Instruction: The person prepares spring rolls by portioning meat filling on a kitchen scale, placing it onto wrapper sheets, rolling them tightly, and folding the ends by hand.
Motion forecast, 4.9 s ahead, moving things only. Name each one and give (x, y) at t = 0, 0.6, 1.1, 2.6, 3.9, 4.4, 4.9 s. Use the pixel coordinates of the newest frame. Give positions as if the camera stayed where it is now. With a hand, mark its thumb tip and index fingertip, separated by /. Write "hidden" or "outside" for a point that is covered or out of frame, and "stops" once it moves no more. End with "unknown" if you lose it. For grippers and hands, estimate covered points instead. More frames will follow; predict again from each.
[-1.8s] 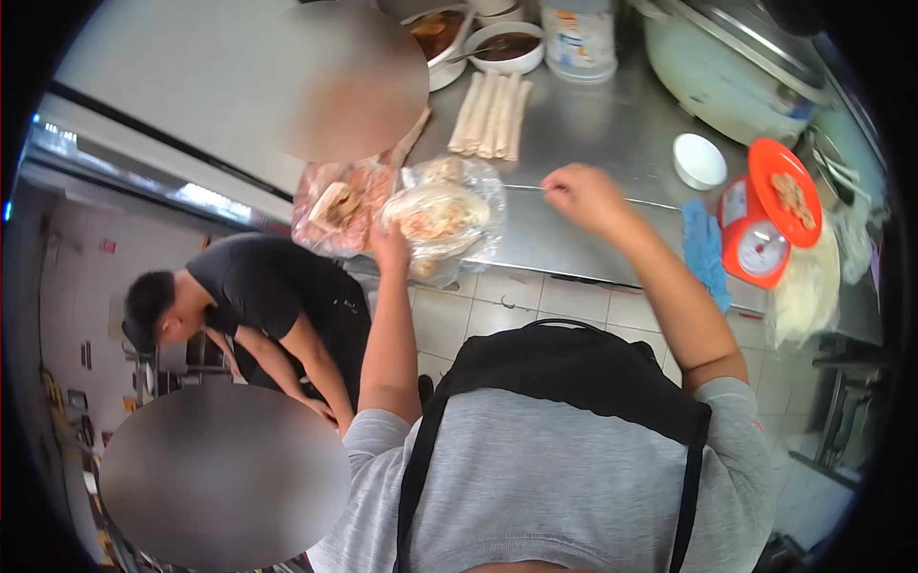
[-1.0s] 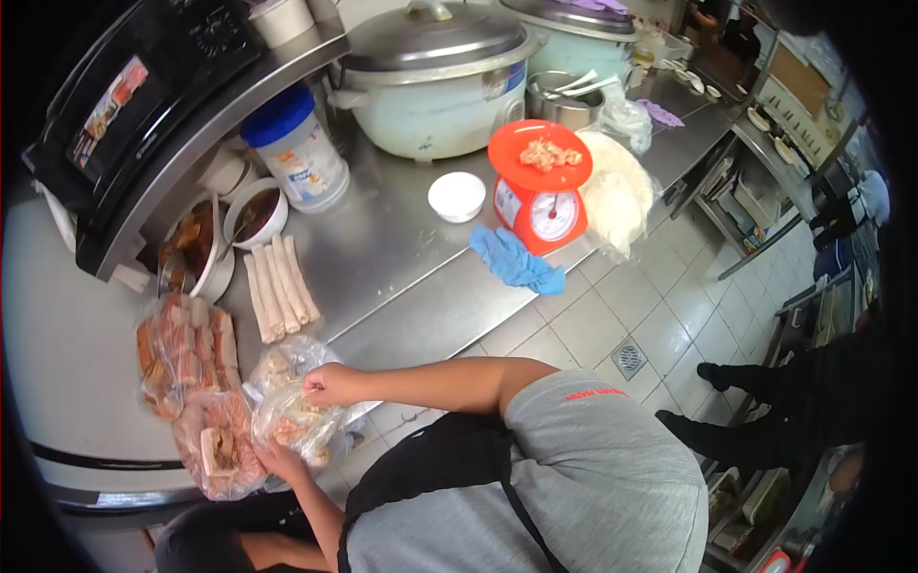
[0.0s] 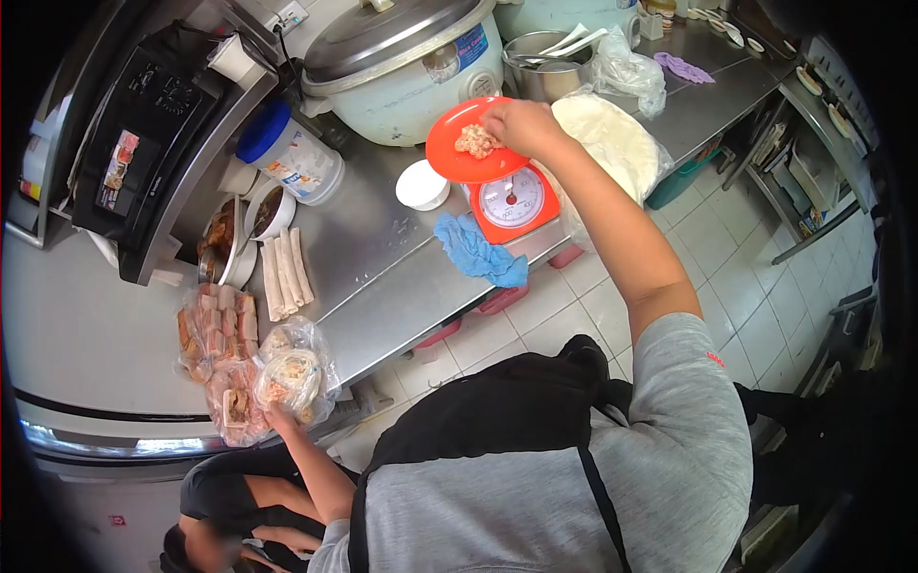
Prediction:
round white spring roll wrapper: hidden hidden hidden (400, 248) (379, 297) stops
portion of pink meat filling: (479, 140) (479, 140) (479, 140) (479, 140) (467, 141) (492, 132) (394, 213)
left hand: (273, 400)/(271, 397) (262, 349)/(230, 353) (596, 249)/(605, 231) (325, 253)/(352, 240) (396, 352)/(386, 331) (415, 339)/(411, 328) (348, 337)/(336, 324)
right hand: (491, 123)/(491, 120) (566, 86)/(555, 68) (703, 219)/(699, 211) (350, 229)/(346, 224) (437, 145)/(433, 119) (484, 147)/(474, 117) (377, 236)/(369, 223)

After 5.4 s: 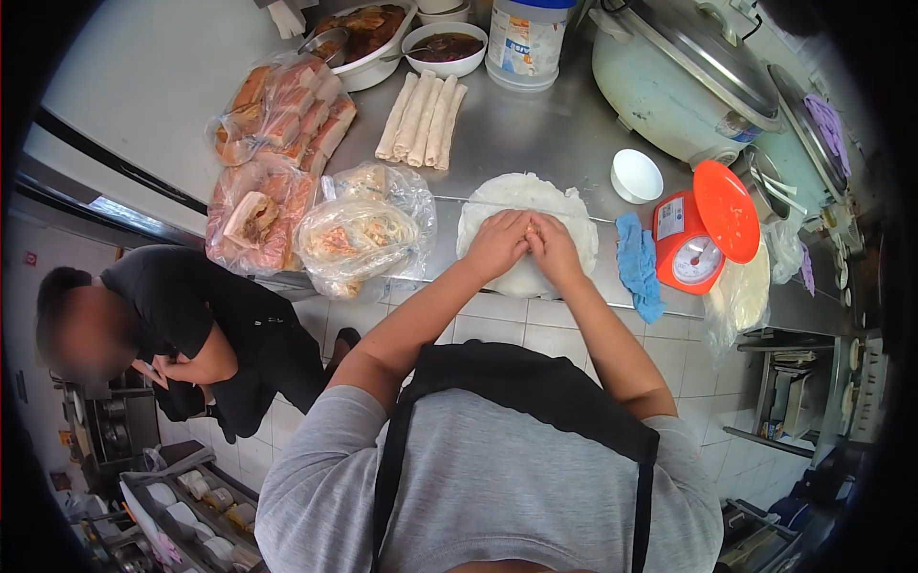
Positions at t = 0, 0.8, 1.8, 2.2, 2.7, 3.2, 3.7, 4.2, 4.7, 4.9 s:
portion of pink meat filling: (529, 229) (527, 231) (522, 236) (531, 235) (541, 234) stops
left hand: (526, 245)/(530, 209) (517, 244)/(526, 216) (521, 247)/(525, 226) (525, 243)/(528, 222) (537, 240)/(542, 231) (534, 240)/(541, 219) (552, 246)/(559, 224) (550, 248)/(560, 228) (564, 251)/(570, 236) (563, 251)/(566, 238)
right hand: (527, 235)/(532, 214) (524, 252)/(527, 226) (524, 245)/(526, 231) (531, 247)/(536, 231) (544, 244)/(550, 232) (539, 247)/(545, 230) (553, 258)/(561, 232) (560, 255)/(563, 234) (574, 255)/(579, 241) (569, 250)/(572, 239)

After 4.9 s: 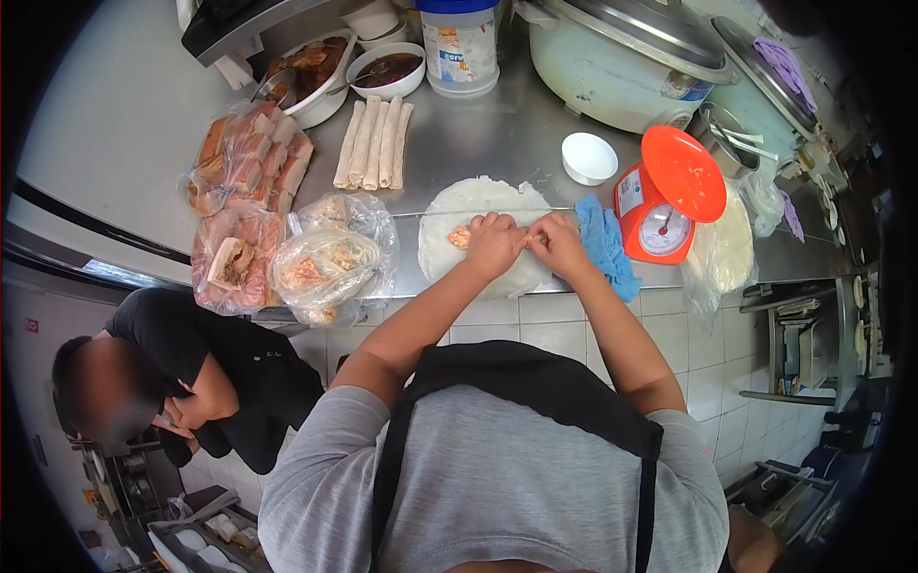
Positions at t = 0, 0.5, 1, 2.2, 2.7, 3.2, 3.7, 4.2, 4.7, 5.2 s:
portion of pink meat filling: (501, 236) (500, 238) (501, 237) (472, 237) stops
left hand: (523, 246)/(524, 232) (530, 246)/(534, 228) (535, 247)/(536, 234) (471, 246)/(471, 225) (463, 246)/(464, 227) (452, 245)/(454, 225) (444, 247)/(447, 225) (434, 242)/(433, 227) (430, 247)/(432, 228) (433, 253)/(427, 222)
right hand: (529, 243)/(531, 232) (536, 247)/(538, 235) (542, 246)/(543, 232) (482, 237)/(482, 226) (473, 242)/(475, 230) (461, 235)/(463, 226) (451, 245)/(452, 229) (443, 239)/(446, 227) (440, 244)/(442, 231) (520, 247)/(521, 232)

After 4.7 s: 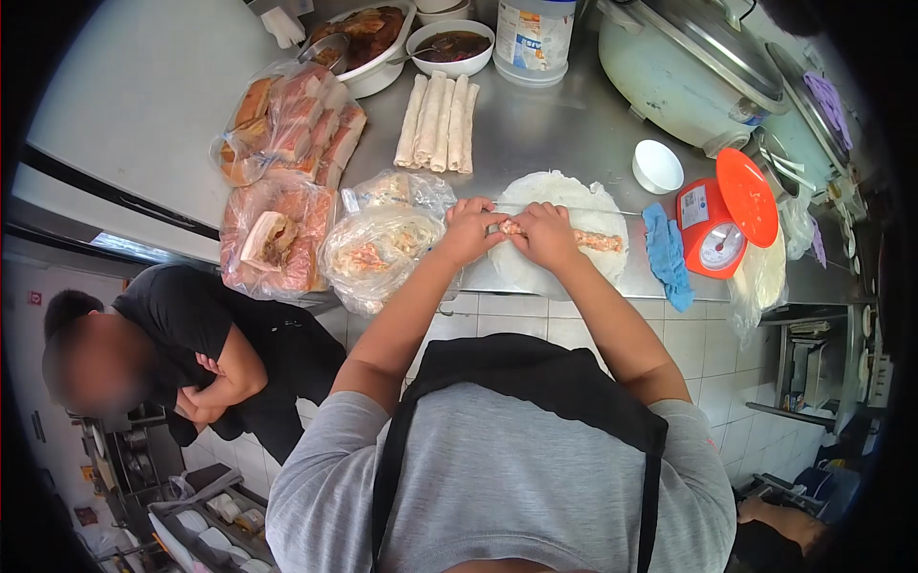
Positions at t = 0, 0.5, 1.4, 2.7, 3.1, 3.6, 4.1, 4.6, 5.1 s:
left hand: (502, 240)/(505, 219) (508, 247)/(505, 214) (547, 275)/(546, 269) (540, 223)/(522, 218) (529, 212)/(518, 198) (528, 214)/(519, 195) (527, 214)/(519, 195) (556, 219)/(547, 184) (556, 214)/(547, 175)
right hand: (514, 238)/(517, 224) (593, 249)/(596, 234) (601, 286)/(605, 249) (560, 258)/(559, 244) (538, 260)/(540, 243) (521, 265)/(523, 249) (498, 270)/(499, 251) (533, 269)/(536, 254) (565, 275)/(567, 257)

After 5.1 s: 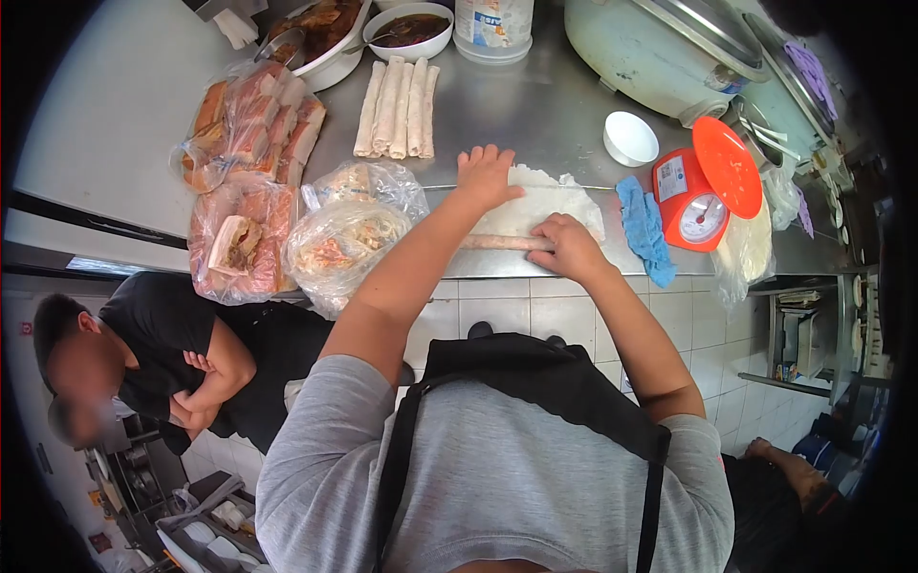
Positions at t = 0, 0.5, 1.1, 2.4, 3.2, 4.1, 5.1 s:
left hand: (523, 194)/(512, 154) (565, 210)/(550, 162) (565, 212)/(550, 160) (563, 211)/(549, 166) (519, 211)/(504, 168) (500, 198)/(480, 164) (525, 259)/(523, 236)
right hand: (536, 256)/(537, 238) (557, 257)/(560, 238) (578, 255)/(580, 238) (535, 256)/(544, 242) (498, 249)/(503, 236) (470, 249)/(473, 235) (510, 253)/(509, 238)

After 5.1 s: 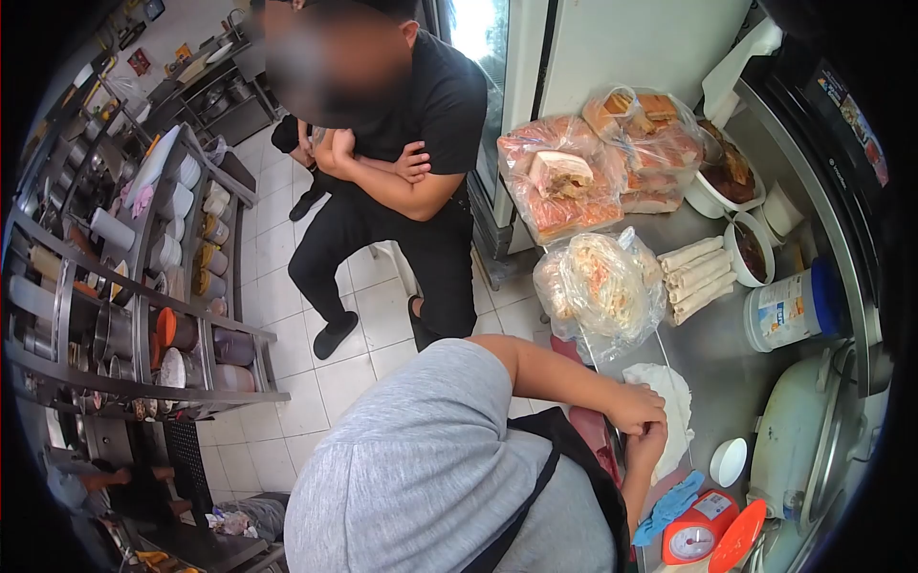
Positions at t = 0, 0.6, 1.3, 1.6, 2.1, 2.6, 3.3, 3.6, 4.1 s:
right hand: (634, 421)/(644, 415) (637, 428)/(647, 422) (641, 454)/(653, 448) (643, 459)/(654, 452) (644, 466)/(656, 458) (644, 467)/(655, 459) (643, 466)/(655, 459) (642, 467)/(654, 460) (637, 441)/(648, 436)

